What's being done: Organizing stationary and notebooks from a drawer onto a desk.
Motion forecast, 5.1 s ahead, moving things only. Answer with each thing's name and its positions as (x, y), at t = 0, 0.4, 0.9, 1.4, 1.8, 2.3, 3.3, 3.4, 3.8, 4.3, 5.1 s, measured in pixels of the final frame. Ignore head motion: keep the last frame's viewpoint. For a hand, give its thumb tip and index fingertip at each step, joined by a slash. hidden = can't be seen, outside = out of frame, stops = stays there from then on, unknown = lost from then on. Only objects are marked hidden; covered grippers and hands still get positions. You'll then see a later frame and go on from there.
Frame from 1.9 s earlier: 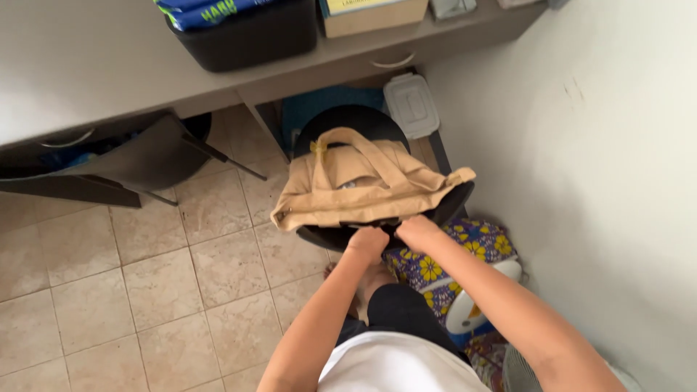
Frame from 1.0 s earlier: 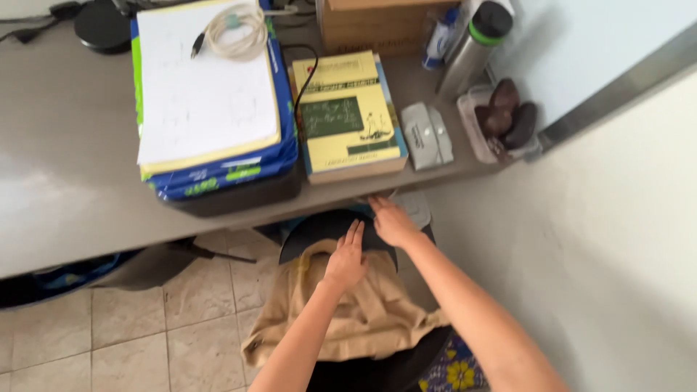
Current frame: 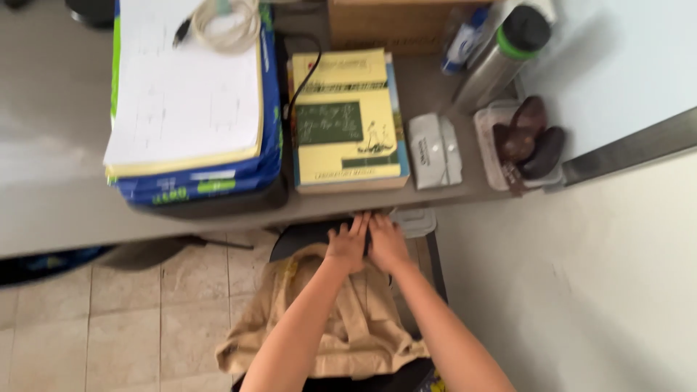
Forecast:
gray desk drawer: (370, 212) (369, 219) (370, 231) (373, 247) (379, 282) (371, 287) stops
teal hardcover notebook stack: hidden hidden (274, 245) (274, 245) (274, 245) (274, 245) (263, 300) (236, 312) (92, 260) (136, 175) (116, 180)
cream calendar notebook with ribbon: hidden hidden hidden hidden hidden hidden hidden (339, 278) (339, 278) (339, 278) (314, 275)
left hand: (358, 259)/(364, 214) (363, 273)/(366, 228) (310, 267)/(308, 245) (316, 294)/(314, 283) (314, 350)/(321, 337) (298, 353)/(297, 336) (230, 319)/(231, 298) (196, 333)/(207, 308) (40, 298)/(64, 277) (112, 202)/(106, 196) (278, 316)/(255, 279)
right hand: (374, 243)/(370, 213) (371, 259)/(371, 230) (357, 256)/(357, 236) (368, 287)/(365, 272) (384, 348)/(371, 333) (359, 342)/(351, 321) (272, 349)/(285, 319) (233, 373)/(251, 334) (90, 317)/(140, 282) (162, 272)/(176, 255) (287, 324)/(298, 302)

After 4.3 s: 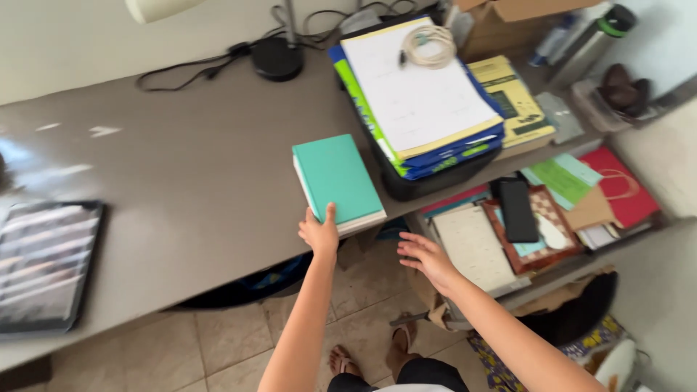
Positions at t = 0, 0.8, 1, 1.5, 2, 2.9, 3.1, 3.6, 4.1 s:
cream calendar notebook with ribbon: (474, 248) (455, 254) (453, 252) (459, 253) (464, 255) (476, 254) (473, 257) (474, 257) (484, 235)
left hand: (333, 205)/(311, 208) (478, 272)/(440, 252) (480, 267)/(436, 259) (479, 259)/(448, 254) (472, 257)/(454, 245) (456, 251)/(448, 230) (439, 245)/(439, 231) (451, 231)/(445, 236) (438, 240)/(427, 215)
right hand: (409, 243)/(401, 233) (488, 276)/(489, 257) (495, 277)/(495, 256) (497, 273)/(495, 253) (492, 272)/(490, 251) (470, 265)/(477, 236) (469, 267)/(474, 237) (468, 253)/(471, 226) (497, 251)/(503, 217)

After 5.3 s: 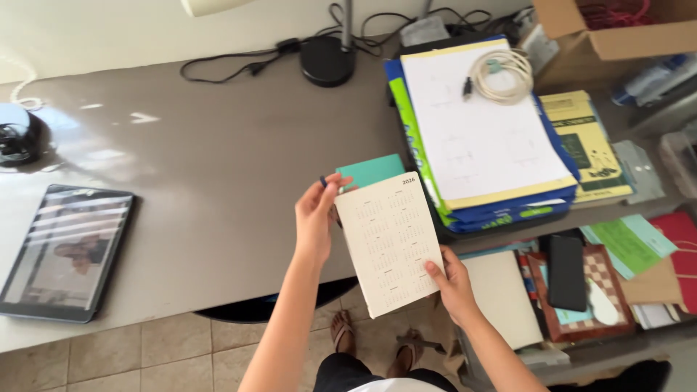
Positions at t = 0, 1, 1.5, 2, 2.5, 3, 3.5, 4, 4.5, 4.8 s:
cream calendar notebook with ribbon: (389, 244) (383, 209) (383, 209) (383, 209) (383, 209) (383, 209) hidden hidden hidden hidden
plain cream notebook: (501, 296) (501, 296) (501, 296) (500, 300) (527, 282) (365, 207) (387, 206) (381, 254) stops
brown spiral notebook with loose papers: hidden hidden hidden hidden (527, 317) (527, 317) (527, 317) (498, 305) (507, 306) (537, 304)
left hand: (333, 183)/(340, 176) (402, 292)/(413, 276) (486, 314)/(487, 297) (504, 321)/(472, 297) (501, 308)/(486, 298) (358, 251)/(350, 246) (383, 241)/(370, 221) (478, 320)/(479, 302) (478, 315)/(485, 297) (507, 314)/(491, 274)
right hand: (426, 260)/(423, 250) (440, 255)/(440, 251) (504, 298)/(519, 283) (514, 296)/(528, 280) (564, 287)/(559, 270) (477, 238)/(470, 219) (511, 294)/(515, 278) (496, 313)/(517, 290) (504, 303)/(515, 295) (539, 310)/(545, 299)

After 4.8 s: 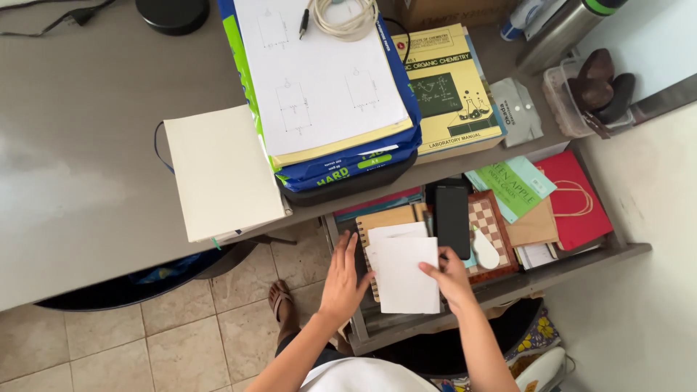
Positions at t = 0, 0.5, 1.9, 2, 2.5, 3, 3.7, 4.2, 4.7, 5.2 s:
brown spiral notebook with loose papers: (399, 261) (304, 233) (217, 167) stops
translucent plastic case: (388, 316) (388, 316) (405, 310) (405, 308) (411, 292) (391, 262) (258, 237) (155, 186) (161, 210) (161, 210)
light green pen: hidden hidden hidden hidden (423, 307) (387, 281) (324, 237) (157, 164) (148, 197) (139, 205)
left hand: (375, 274)/(354, 236) (295, 254)/(273, 239) (396, 317)/(394, 291) (402, 320)/(391, 301) (400, 317)/(402, 308) (393, 281)/(393, 279) (235, 228)/(286, 241) (167, 216)/(130, 187) (130, 211)/(137, 197) (134, 221)/(125, 222)
right hand: (418, 265)/(428, 254) (346, 238)/(355, 211) (403, 320)/(411, 298) (401, 320)/(411, 302) (417, 302)/(410, 279) (406, 290)/(408, 275) (310, 250)/(313, 246) (161, 193)/(159, 161) (135, 190)/(143, 159) (151, 253)/(139, 230)

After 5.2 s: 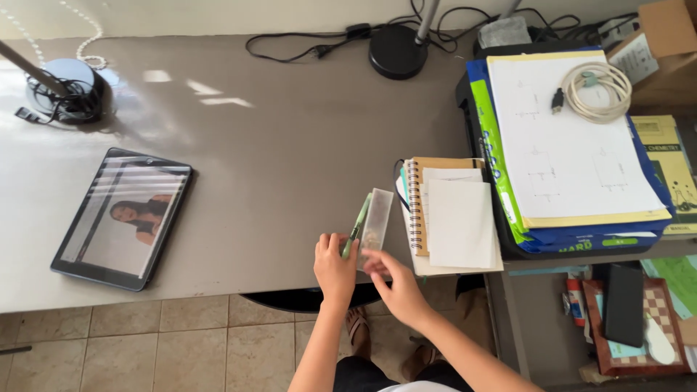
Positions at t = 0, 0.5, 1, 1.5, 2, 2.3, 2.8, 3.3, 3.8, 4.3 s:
black calculator with sliding cover: (623, 306) (623, 306) (623, 306) (618, 300) (620, 339) (621, 358) (635, 350) (623, 350) (569, 315) (472, 242)
white correction tape dispenser: (659, 342) (659, 342) (647, 326) (645, 329) (651, 334) (655, 337) (662, 341) stops
left hand: (354, 240)/(345, 239) (493, 310)/(503, 305) (587, 338)/(583, 317) (620, 312)/(588, 290) (602, 347)/(602, 322) (597, 372)/(589, 337) (609, 375)/(604, 342) (596, 366)/(593, 341) (547, 314)/(531, 283) (461, 222)/(448, 229)
right hand: (371, 275)/(364, 251) (498, 318)/(491, 303) (632, 333)/(669, 321) (636, 331)/(649, 311) (661, 312)/(636, 309) (642, 312)/(628, 303) (660, 293)/(646, 282) (657, 308)/(638, 294) (587, 299)/(581, 260) (475, 187)/(472, 187)

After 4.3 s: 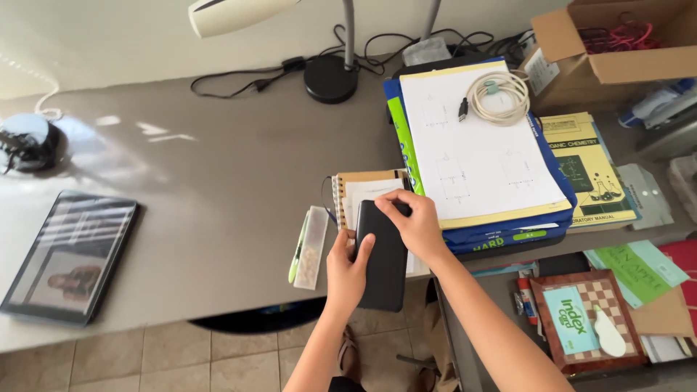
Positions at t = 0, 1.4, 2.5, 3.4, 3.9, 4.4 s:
black calculator with sliding cover: (382, 255) (373, 221) stops
wooden chessboard box: (588, 320) (588, 320) (581, 343) (222, 253) (231, 245) (228, 246)
light blue index card pack: (571, 319) (571, 319) (556, 336) (192, 249) (210, 241) (209, 243)
white correction tape dispenser: (609, 334) (595, 325) (621, 371) (315, 234) (267, 243) (251, 242)
left hand: (371, 237)/(363, 245) (502, 326)/(514, 319) (554, 337)/(535, 308) (185, 258)/(164, 235) (205, 250)/(182, 224) (207, 254)/(183, 229)
right hand: (378, 202)/(380, 201) (598, 317)/(616, 300) (613, 370)/(622, 346) (291, 249)/(310, 231) (242, 255)/(260, 242) (230, 255)/(245, 229)

